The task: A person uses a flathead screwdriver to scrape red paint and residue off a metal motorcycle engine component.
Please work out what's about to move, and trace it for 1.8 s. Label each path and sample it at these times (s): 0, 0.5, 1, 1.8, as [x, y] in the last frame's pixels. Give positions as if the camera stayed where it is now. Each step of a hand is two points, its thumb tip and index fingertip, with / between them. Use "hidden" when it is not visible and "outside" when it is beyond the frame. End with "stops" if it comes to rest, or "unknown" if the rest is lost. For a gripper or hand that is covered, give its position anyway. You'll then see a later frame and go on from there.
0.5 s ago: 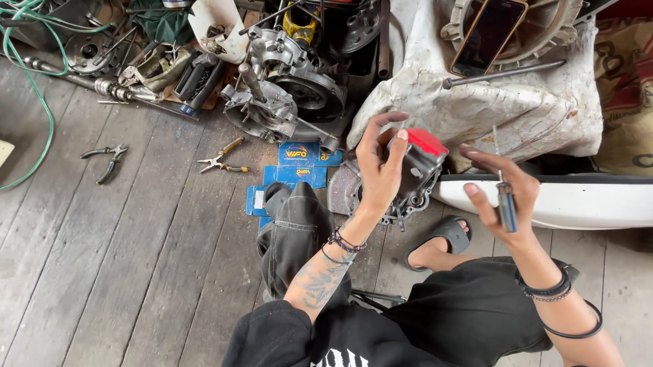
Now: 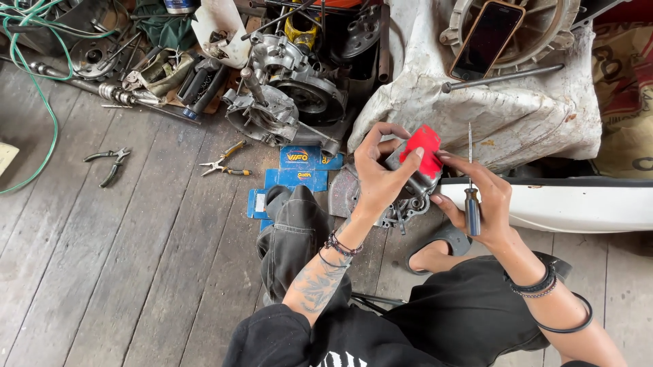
red-painted metal engine component: [417, 161] [424, 188] [437, 193] [323, 186]
flathead screwdriver with dark blue handle: [471, 195] [473, 202] [480, 209] [386, 182]
left hand: [420, 147]/[407, 134] [419, 153]/[421, 148] [415, 151]/[436, 147] [284, 162]/[280, 188]
right hand: [433, 193]/[443, 159] [423, 219]/[442, 162] [433, 226]/[458, 170] [352, 196]/[350, 151]

